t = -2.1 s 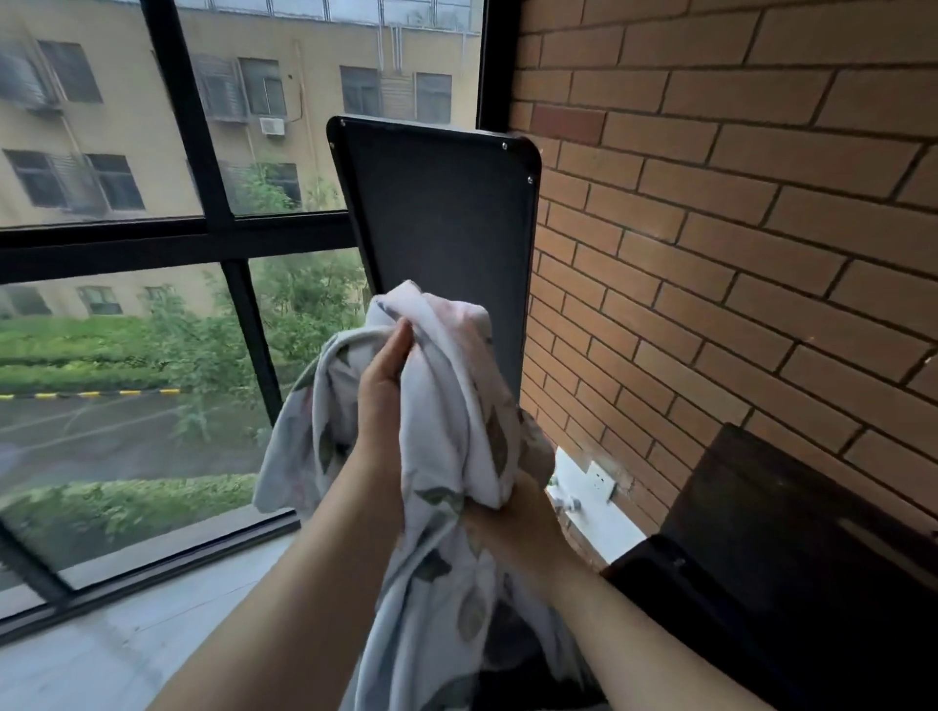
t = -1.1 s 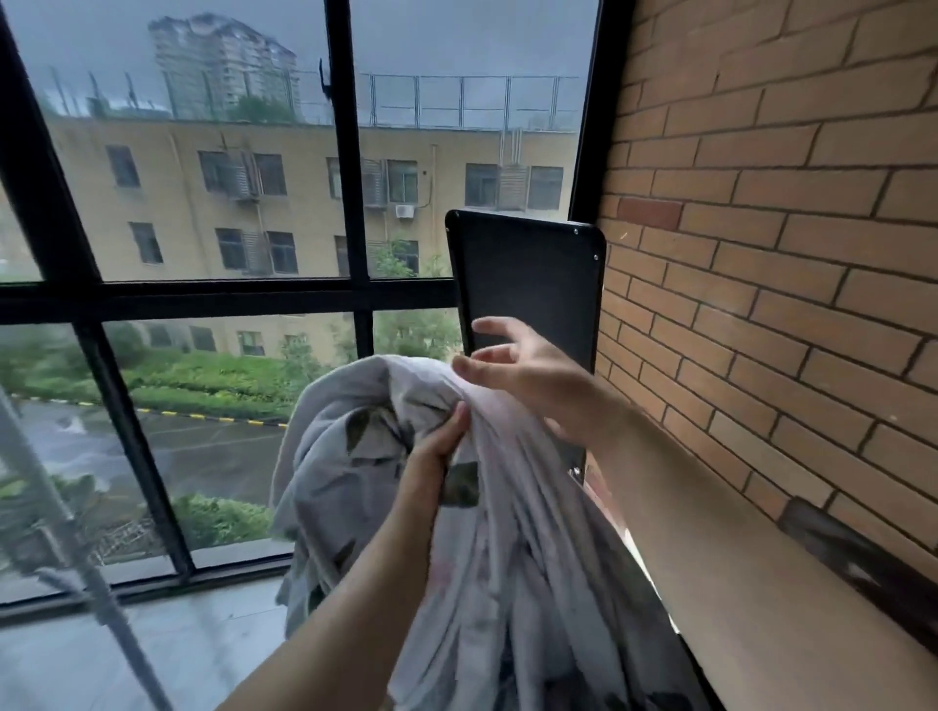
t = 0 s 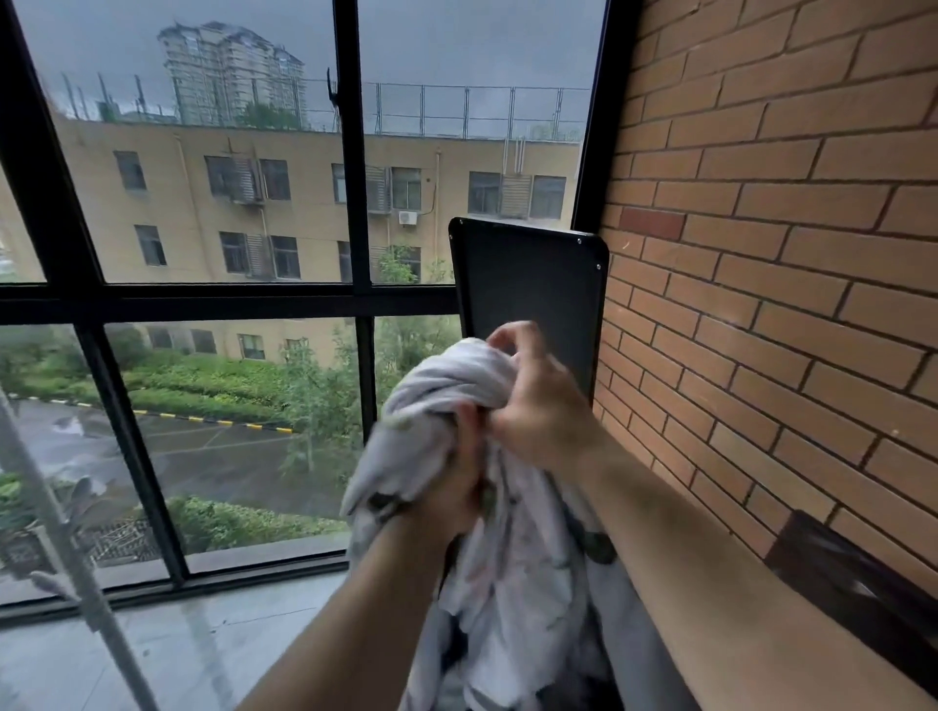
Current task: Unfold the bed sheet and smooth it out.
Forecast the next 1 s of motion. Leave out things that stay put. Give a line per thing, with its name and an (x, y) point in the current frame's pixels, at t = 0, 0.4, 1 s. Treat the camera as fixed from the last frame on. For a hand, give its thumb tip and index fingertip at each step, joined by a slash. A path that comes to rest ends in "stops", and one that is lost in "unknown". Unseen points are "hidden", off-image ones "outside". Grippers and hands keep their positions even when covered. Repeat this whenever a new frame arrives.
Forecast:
white floral bed sheet: (491, 520) (445, 496) (444, 511)
left hand: (489, 382)/(520, 401) (392, 323)/(467, 345) (413, 363)/(487, 375)
right hand: (477, 403)/(491, 338) (450, 524)/(481, 453) (440, 539)/(504, 394)

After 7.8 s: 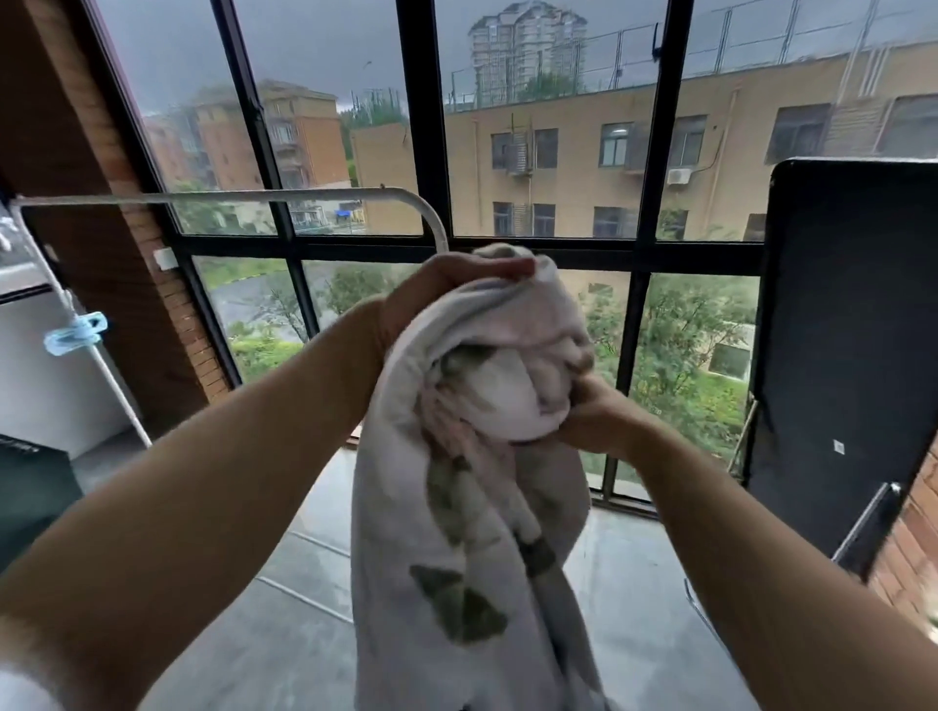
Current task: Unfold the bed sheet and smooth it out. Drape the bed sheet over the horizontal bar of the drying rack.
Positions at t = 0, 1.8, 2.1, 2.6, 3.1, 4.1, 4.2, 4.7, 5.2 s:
white floral bed sheet: (476, 476) (454, 250) (358, 169) (239, 145) (192, 207) (256, 275) (253, 274) (209, 292) (190, 275)
left hand: (518, 280)/(531, 300) (413, 208)/(421, 193) (318, 145)/(317, 132) (190, 144)/(175, 112) (142, 207)/(127, 189) (175, 231)/(184, 222) (173, 236)/(187, 222) (157, 233)/(161, 232) (142, 199)/(154, 199)
right hand: (500, 443)/(517, 371) (516, 137)/(534, 124) (415, 93)/(420, 62) (305, 118)/(295, 74) (249, 182)/(231, 140) (251, 169)/(241, 182) (250, 171)/(241, 180) (178, 187)/(186, 191) (156, 196)/(172, 193)

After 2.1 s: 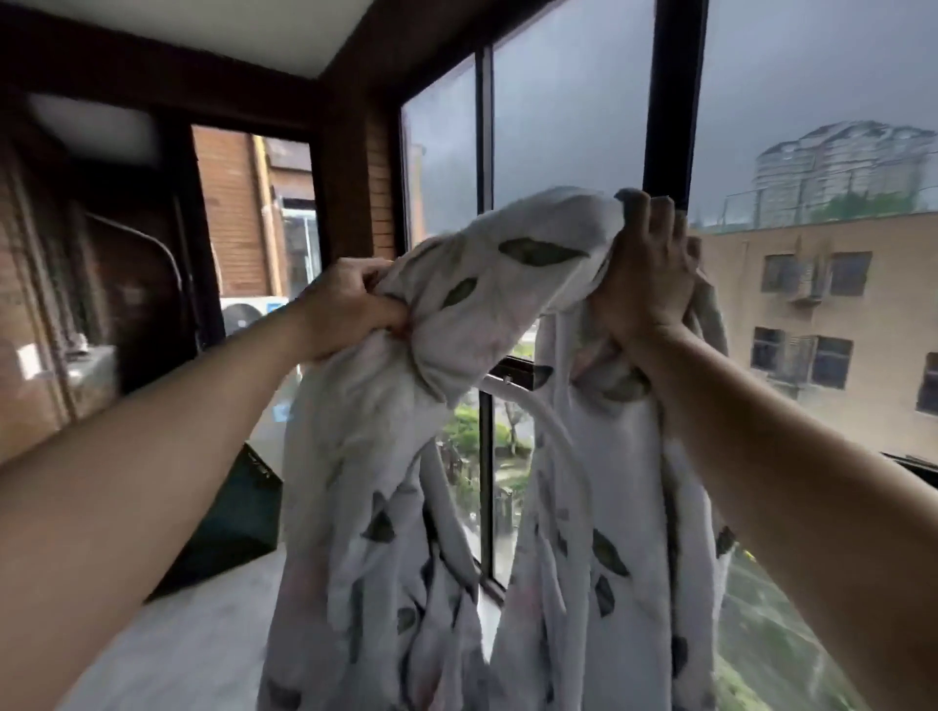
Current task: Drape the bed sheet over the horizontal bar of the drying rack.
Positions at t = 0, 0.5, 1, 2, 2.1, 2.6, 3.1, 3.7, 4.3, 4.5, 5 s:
white floral bed sheet: (476, 352) (376, 296) (341, 345) (358, 438) (354, 437) (308, 445) (308, 417) (311, 381) (302, 407) (304, 400) (311, 411)
left hand: (409, 323)/(419, 303) (319, 295)/(316, 263) (296, 341)/(293, 322) (309, 370)/(323, 362) (305, 375)/(322, 363) (295, 369)/(301, 368) (307, 331)/(313, 333) (336, 320)/(327, 332) (341, 288)/(341, 300) (335, 280)/(334, 289) (340, 314)/(355, 314)
right hand: (602, 247)/(619, 204) (467, 266)/(464, 220) (405, 324)/(402, 281) (384, 321)/(375, 333) (382, 323)/(377, 330) (322, 329)/(329, 334) (309, 333)/(328, 330) (322, 311)/(338, 327) (321, 315)/(338, 324) (325, 313)/(340, 324) (330, 308)/(347, 307)

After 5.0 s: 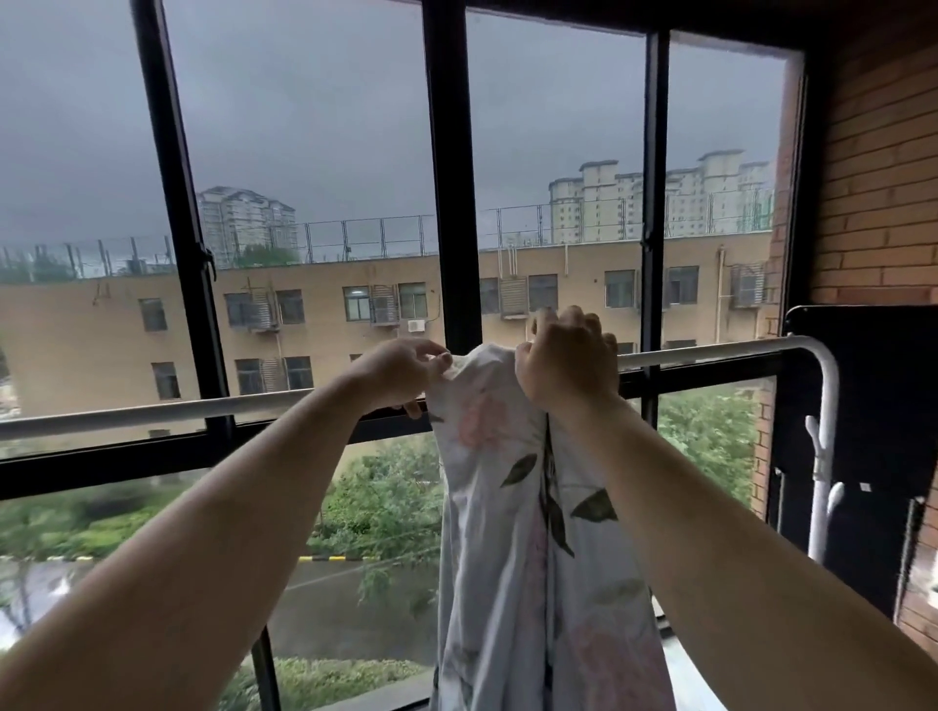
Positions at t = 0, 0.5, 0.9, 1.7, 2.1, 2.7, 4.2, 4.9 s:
white floral bed sheet: (535, 528) (535, 541) (487, 549) (452, 564) (418, 577) (271, 576) (80, 559) outside
left hand: (451, 358)/(451, 355) (445, 360)/(431, 386) (301, 364)/(293, 385) (83, 380)/(54, 413) (84, 388)/(80, 409) (70, 382)/(71, 402) outside outside
right hand: (529, 338)/(545, 331) (529, 346)/(528, 354) (545, 355)/(544, 354) (370, 359)/(393, 388) (341, 361)/(370, 390) (133, 385)/(178, 425) outside outside

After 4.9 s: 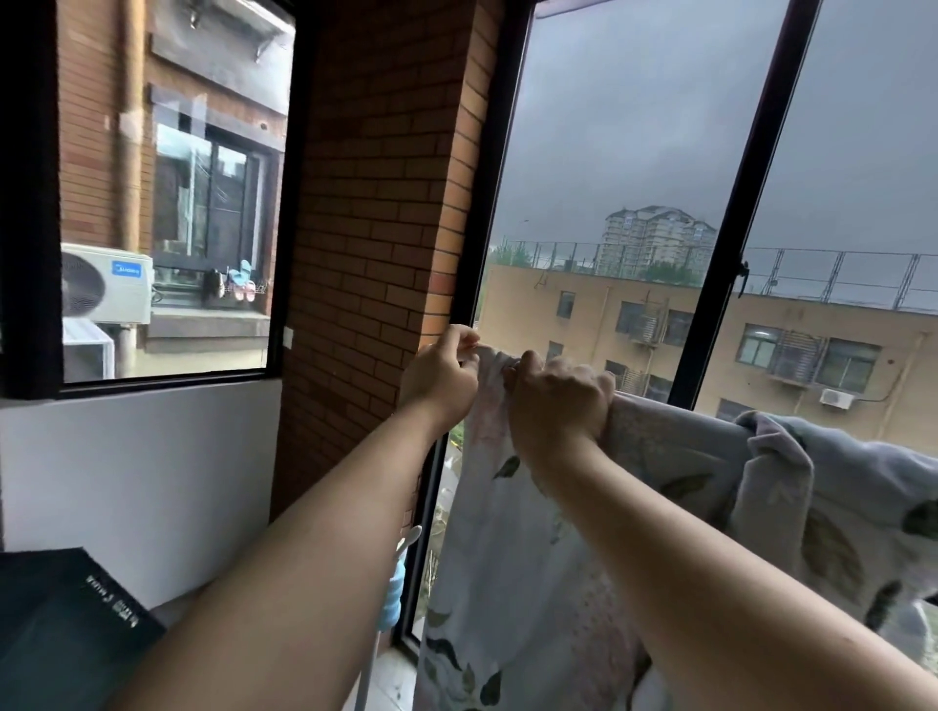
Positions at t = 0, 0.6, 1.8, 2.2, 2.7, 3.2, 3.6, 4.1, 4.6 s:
white floral bed sheet: (594, 564) (616, 580) (731, 665) outside outside (799, 690) (731, 652) outside outside
left hand: (471, 352)/(478, 336) (464, 326)/(464, 344) (611, 362)/(580, 374) (611, 361)/(580, 374) (634, 365)/(599, 378) (635, 369)/(588, 390) (632, 370)/(576, 410) (617, 373)/(590, 396) (686, 360)/(678, 352)
right hand: (523, 369)/(542, 370) (552, 374)/(563, 384) (866, 435)/(880, 495) outside outside (823, 413)/(843, 504) (702, 382)/(720, 454) outside outside

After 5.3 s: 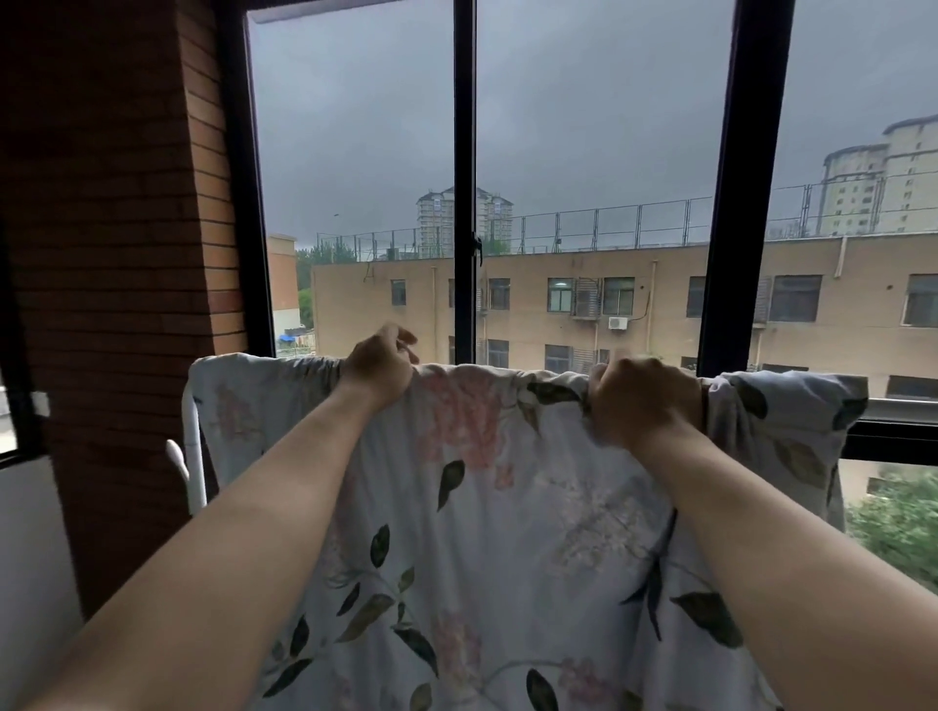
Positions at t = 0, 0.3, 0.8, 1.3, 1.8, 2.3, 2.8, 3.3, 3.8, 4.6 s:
white floral bed sheet: (520, 528) (521, 515) (505, 526) (514, 533) (514, 540) (593, 560) (632, 554) (632, 549) (598, 539) (712, 582)
left hand: (404, 347)/(414, 346) (458, 351)/(421, 397) (413, 352)/(436, 353) (422, 351)/(439, 348) (511, 344)/(492, 384) (518, 346)/(492, 366) (493, 344)/(464, 362) (644, 355)/(587, 407) (646, 361)/(602, 406) (637, 357)/(619, 398)
right hand: (600, 354)/(614, 365) (504, 354)/(555, 405) (479, 345)/(494, 368) (575, 353)/(589, 383) (585, 355)/(598, 381) (797, 366)/(774, 391) (906, 373)/(901, 399) (823, 370)/(829, 410) (671, 362)/(681, 397) outside

